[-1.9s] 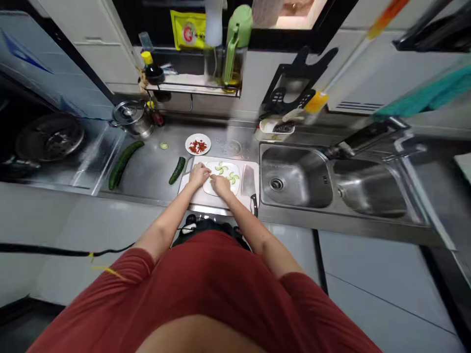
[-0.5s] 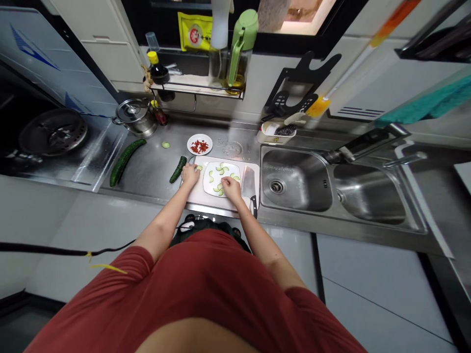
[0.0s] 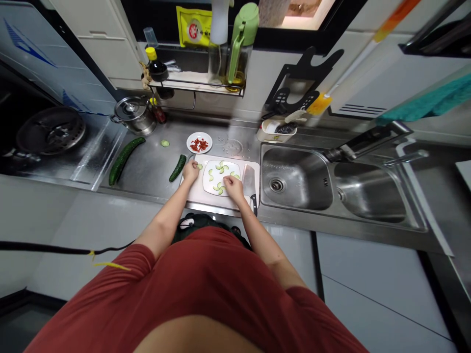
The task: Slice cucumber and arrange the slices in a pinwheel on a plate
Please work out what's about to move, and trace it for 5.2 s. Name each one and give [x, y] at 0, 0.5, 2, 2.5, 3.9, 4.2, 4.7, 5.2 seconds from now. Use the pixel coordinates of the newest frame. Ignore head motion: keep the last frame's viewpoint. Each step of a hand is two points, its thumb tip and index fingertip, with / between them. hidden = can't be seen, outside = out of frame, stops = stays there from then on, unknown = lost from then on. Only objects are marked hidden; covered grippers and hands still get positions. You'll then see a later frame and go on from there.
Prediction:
half-moon cucumber slice: [199, 167] [211, 164] [214, 161] [209, 156] [211, 157] [212, 161] [210, 172] [210, 172]
left hand: [198, 169]/[198, 164] [209, 164]/[209, 160] [212, 157]/[216, 156] [212, 160]/[212, 148] [212, 159]/[209, 156] [210, 165]/[208, 162] [208, 173]/[208, 172] [207, 174]/[208, 173]
right hand: [226, 180]/[223, 180] [222, 167]/[221, 164] [217, 158]/[217, 162] [216, 158]/[217, 161] [215, 157]/[219, 160] [216, 162]/[218, 164] [214, 171]/[215, 172] [214, 172]/[215, 172]

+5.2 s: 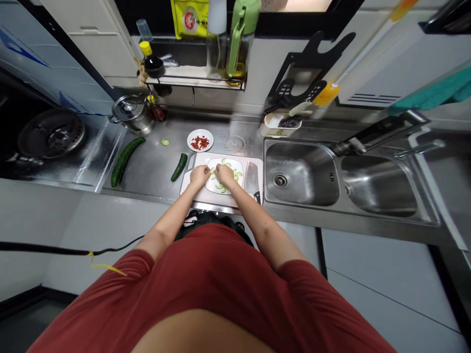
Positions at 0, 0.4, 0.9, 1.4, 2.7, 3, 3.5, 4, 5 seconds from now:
left hand: [209, 173]/[210, 171] [208, 173]/[209, 171] [210, 176]/[214, 174] [210, 177]/[213, 175] [210, 175]/[214, 174] [201, 160]/[204, 157] [196, 144]/[197, 143] stops
right hand: [216, 170]/[217, 171] [215, 171]/[217, 170] [219, 169]/[220, 168] [219, 173]/[219, 172] [235, 181]/[234, 182] stops

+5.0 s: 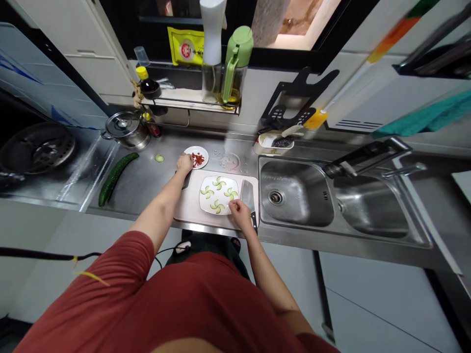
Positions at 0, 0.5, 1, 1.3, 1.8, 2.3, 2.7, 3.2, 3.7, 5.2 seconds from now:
small red chili piece: hidden hidden [192, 159] [199, 158] [211, 164] [219, 170] [219, 174] [221, 176] [218, 182] [219, 182]
left hand: [192, 158]/[192, 160] [194, 163]/[195, 163] [194, 161]/[193, 162] [200, 160]/[199, 159] [211, 163]/[209, 162] [219, 175]/[216, 165] [218, 176]/[216, 166] [212, 176]/[211, 173] [216, 182]/[215, 179] [216, 182]/[216, 179]
right hand: [231, 203]/[230, 206] [229, 200]/[228, 203] [227, 200]/[226, 202] [225, 184]/[224, 185] [219, 163]/[218, 165] [220, 171]/[219, 171] [219, 175]/[220, 176] [223, 176]/[222, 178] [221, 182]/[221, 184] [223, 183]/[222, 182]

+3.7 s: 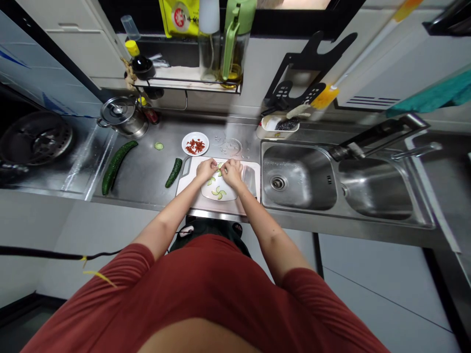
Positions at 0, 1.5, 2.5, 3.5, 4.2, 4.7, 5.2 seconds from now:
small red chili piece: hidden hidden hidden hidden hidden [198, 143] [208, 146]
left hand: [217, 168]/[217, 166] [217, 169]/[217, 166] [215, 166]/[216, 165] [193, 149]/[193, 149] [192, 145]/[191, 146] [200, 142]/[198, 143] [211, 144]/[209, 146]
right hand: [222, 168]/[222, 170] [224, 169]/[223, 168] [226, 169]/[226, 170] [235, 192]/[234, 193] [236, 192]/[236, 194] [234, 189]/[234, 191] [234, 166]/[233, 168]

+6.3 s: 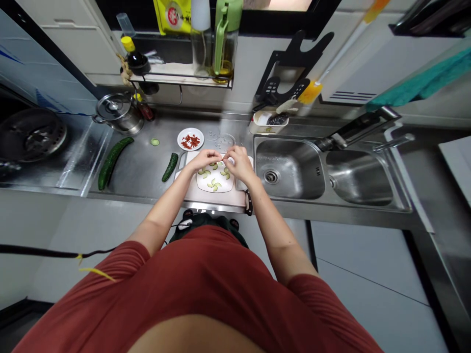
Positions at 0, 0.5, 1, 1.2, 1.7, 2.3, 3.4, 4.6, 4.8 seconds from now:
small red chili piece: [222, 157] [228, 171] stops
left hand: [222, 159]/[221, 160] [219, 170]/[218, 169] [224, 172]/[223, 171] [225, 172]/[225, 171] [225, 172]/[225, 171] [223, 171]/[225, 170] [225, 170]/[225, 170] [187, 148]/[190, 147] [189, 147]/[191, 147]
right hand: [224, 160]/[223, 160] [230, 171]/[229, 172] [229, 172]/[228, 173] [229, 171]/[228, 173] [230, 171]/[229, 172] [231, 170]/[230, 170] [230, 171]/[230, 171] [235, 180]/[233, 181] [235, 181]/[233, 182]

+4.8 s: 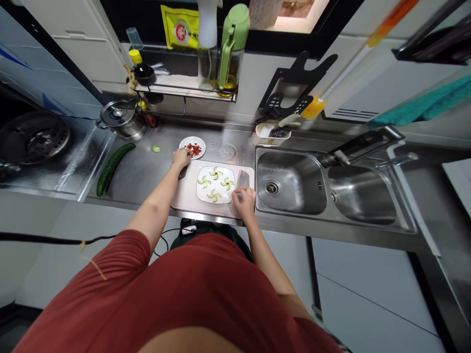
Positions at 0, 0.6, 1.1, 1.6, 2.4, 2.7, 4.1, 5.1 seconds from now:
small red chili piece: hidden hidden [190, 150] [193, 150] [210, 154] [212, 160] [215, 191] [213, 194]
left hand: [190, 155]/[192, 155] [192, 156]/[192, 156] [192, 153]/[192, 154] [196, 150]/[194, 148] [210, 157]/[209, 154] [212, 160]/[212, 156] [211, 190]/[212, 188] [212, 195]/[213, 193]
right hand: [235, 193]/[234, 194] [235, 194]/[234, 195] [234, 192]/[232, 194] [225, 174]/[224, 175] [215, 158]/[213, 157] [214, 162]/[213, 161] [217, 192]/[218, 194] [216, 195]/[216, 197]

